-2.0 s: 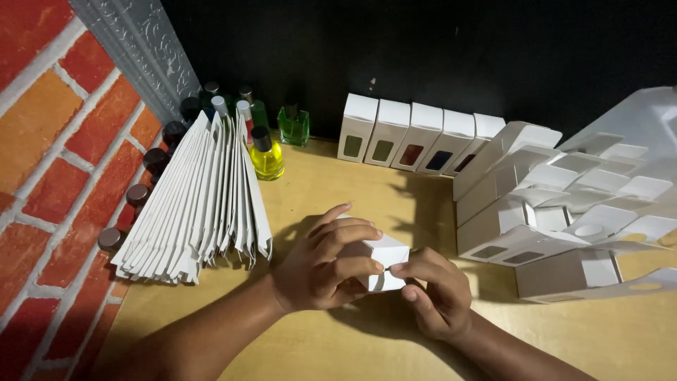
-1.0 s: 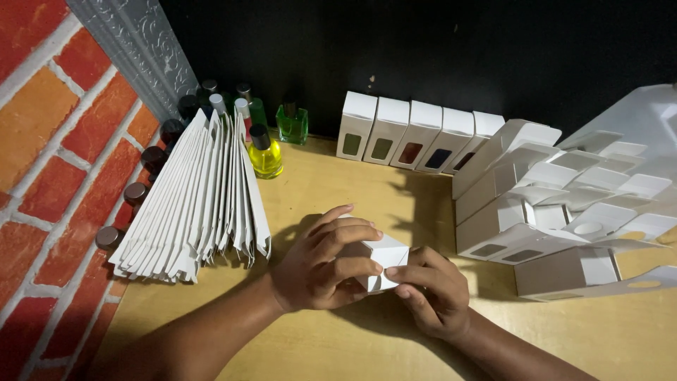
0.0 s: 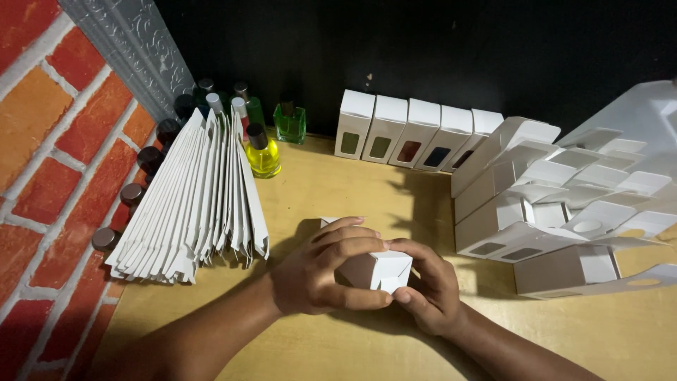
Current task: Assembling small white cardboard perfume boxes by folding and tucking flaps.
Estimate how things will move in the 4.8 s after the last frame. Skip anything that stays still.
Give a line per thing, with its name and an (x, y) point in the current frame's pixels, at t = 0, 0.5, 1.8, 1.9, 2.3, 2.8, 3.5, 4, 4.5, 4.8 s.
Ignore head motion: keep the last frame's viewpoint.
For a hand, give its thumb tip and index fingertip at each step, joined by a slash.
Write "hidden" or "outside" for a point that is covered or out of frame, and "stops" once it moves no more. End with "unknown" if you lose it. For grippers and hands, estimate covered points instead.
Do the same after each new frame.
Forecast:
left hand: (378, 293)/(387, 297) (377, 299)/(384, 295) (376, 292)/(378, 273) (371, 292)/(379, 272) (379, 284)/(378, 270) (375, 286)/(386, 274) (375, 289)/(378, 281) (373, 288)/(374, 280) (376, 289)/(380, 287) (375, 285)/(383, 287)
right hand: (401, 289)/(392, 248) (393, 301)/(382, 240) (392, 285)/(380, 238) (391, 284)/(379, 240) (389, 277)/(375, 238) (389, 275)/(376, 240) (391, 288)/(379, 237) (403, 273)/(380, 237) (403, 274)/(380, 245) (396, 267)/(380, 251)

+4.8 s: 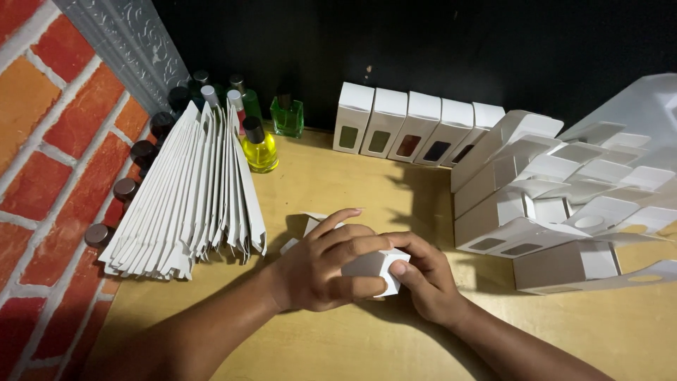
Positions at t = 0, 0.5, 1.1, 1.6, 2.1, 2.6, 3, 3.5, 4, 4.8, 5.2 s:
white cardboard perfume box: (366, 264) (365, 251) (371, 250) (372, 252) (380, 250) (377, 250) (376, 245) (377, 250) (376, 252) (373, 261) (377, 252)
left hand: (375, 281)/(383, 282) (368, 292)/(371, 271) (362, 291)/(364, 237) (374, 296)/(367, 242) (379, 299)/(387, 232) (375, 290)/(379, 235) (375, 284)/(381, 231) (375, 287)/(383, 236) (367, 290)/(380, 236) (374, 300)/(389, 281) (375, 284)/(378, 253)
right hand: (396, 261)/(380, 245) (386, 292)/(394, 240) (390, 287)/(412, 260) (400, 290)/(394, 265) (412, 284)/(423, 242) (405, 283)/(392, 274) (398, 278)/(395, 258) (393, 288)/(389, 266) (394, 288)/(417, 220) (407, 284)/(403, 247) (401, 297)/(403, 236)

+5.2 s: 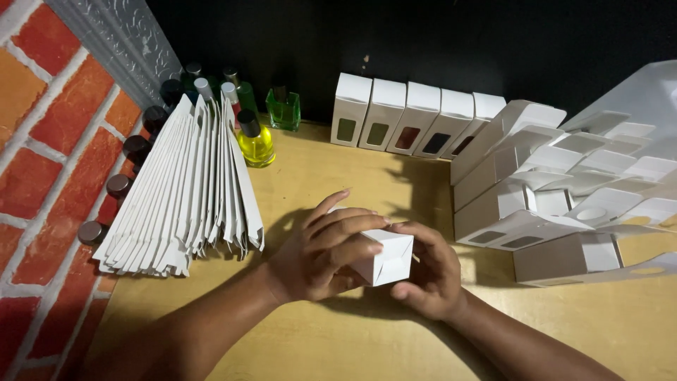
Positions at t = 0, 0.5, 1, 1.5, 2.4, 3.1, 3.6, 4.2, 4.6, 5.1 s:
white cardboard perfume box: (376, 248) (383, 225) (388, 238) (396, 245) (387, 215) (346, 217) (377, 259) (380, 265) (375, 247) (376, 257)
left hand: (373, 279)/(376, 249) (365, 245)/(359, 193) (363, 254)/(370, 208) (357, 261)/(370, 215) (347, 226)/(328, 182) (353, 243)/(302, 167) (351, 271)/(376, 224) (360, 287)/(385, 231) (367, 281)/(356, 241) (360, 291)/(379, 260)
right hand: (400, 292)/(401, 230) (424, 257)/(427, 208) (411, 278)/(426, 224) (407, 270)/(425, 226) (403, 263)/(431, 217) (375, 249)/(393, 200) (391, 276)/(392, 234) (402, 299)/(398, 243) (387, 267)/(404, 234) (388, 284)/(388, 248)

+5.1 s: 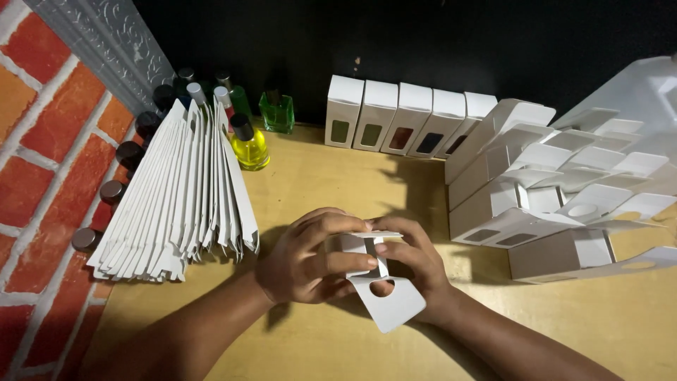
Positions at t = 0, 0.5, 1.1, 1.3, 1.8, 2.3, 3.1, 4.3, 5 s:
white cardboard perfume box: (368, 257) (366, 261) (368, 266) (368, 270) (368, 271) (366, 269) (366, 256) (367, 261) (367, 264)
left hand: (353, 291)/(372, 261) (352, 295)/(359, 264) (354, 299)/(360, 269) (354, 300)/(355, 270) (353, 308)/(356, 273) (352, 299)/(354, 270) (356, 288)/(353, 243) (352, 286)/(369, 262) (352, 288)/(342, 256)
right hand: (381, 284)/(380, 248) (380, 288)/(377, 255) (376, 291)/(380, 257) (378, 297)/(382, 260) (376, 297)/(383, 254) (375, 295)/(366, 259) (372, 277)/(401, 224) (370, 279)/(377, 251) (373, 280)/(387, 239)

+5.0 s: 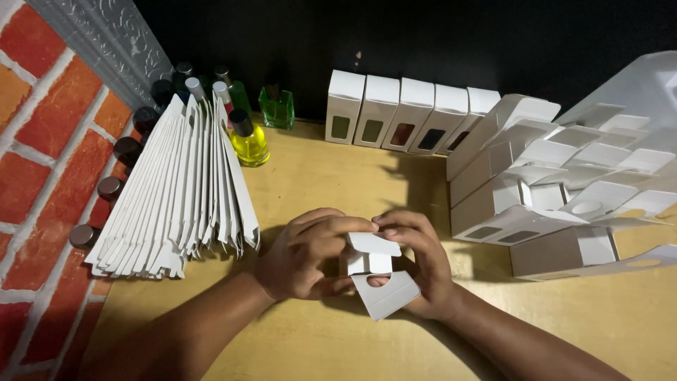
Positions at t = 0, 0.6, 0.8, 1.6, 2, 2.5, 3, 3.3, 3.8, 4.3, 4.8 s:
white cardboard perfume box: (369, 261) (370, 262) (371, 258) (374, 259) (374, 266) (371, 253) (373, 244) stops
left hand: (354, 286)/(343, 253) (359, 287)/(355, 254) (358, 283)/(354, 236) (360, 285)/(362, 247) (352, 290)/(351, 256) (351, 274)/(360, 239) (356, 271)/(369, 222) (360, 274)/(366, 220) (361, 275)/(367, 220) (367, 281)/(370, 229) (370, 276)/(366, 224)
right hand: (374, 278)/(389, 236) (375, 282)/(385, 247) (375, 272)/(401, 235) (396, 264)/(381, 246) (412, 272)/(389, 254) (399, 273)/(405, 250) (410, 267)/(416, 257) (403, 265)/(422, 255) (413, 286)/(412, 248) (410, 247)/(403, 267) (401, 250)/(399, 228)

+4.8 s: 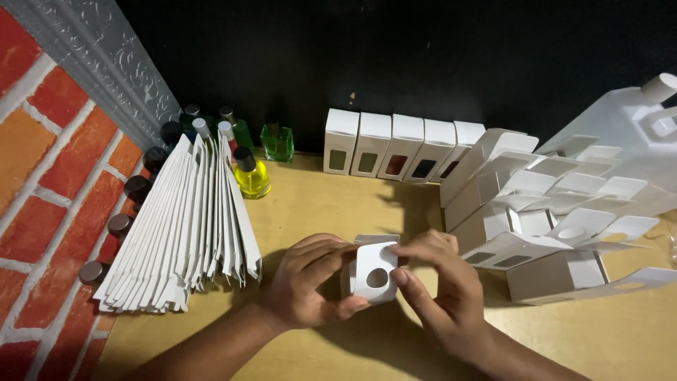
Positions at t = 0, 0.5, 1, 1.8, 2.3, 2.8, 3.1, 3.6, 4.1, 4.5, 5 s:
white cardboard perfume box: (371, 270) (367, 265) (369, 274) (372, 272) (371, 268) (373, 268) (367, 256) (371, 250) stops
left hand: (368, 302)/(362, 251) (368, 298)/(353, 231) (365, 308)/(358, 256) (363, 302)/(355, 247) (366, 302)/(353, 223) (372, 304)/(363, 247) (368, 293)/(353, 237) (366, 283)/(349, 223) (366, 278)/(347, 224) (369, 281)/(347, 231) (370, 284)/(344, 231)
right hand: (397, 275)/(394, 254) (384, 289)/(383, 258) (379, 303)/(382, 258) (384, 301)/(409, 249) (375, 300)/(378, 269) (377, 296)/(388, 255) (372, 287)/(379, 237) (378, 275)/(384, 228) (375, 272)/(375, 234) (376, 271)/(377, 246) (366, 279)/(374, 244)

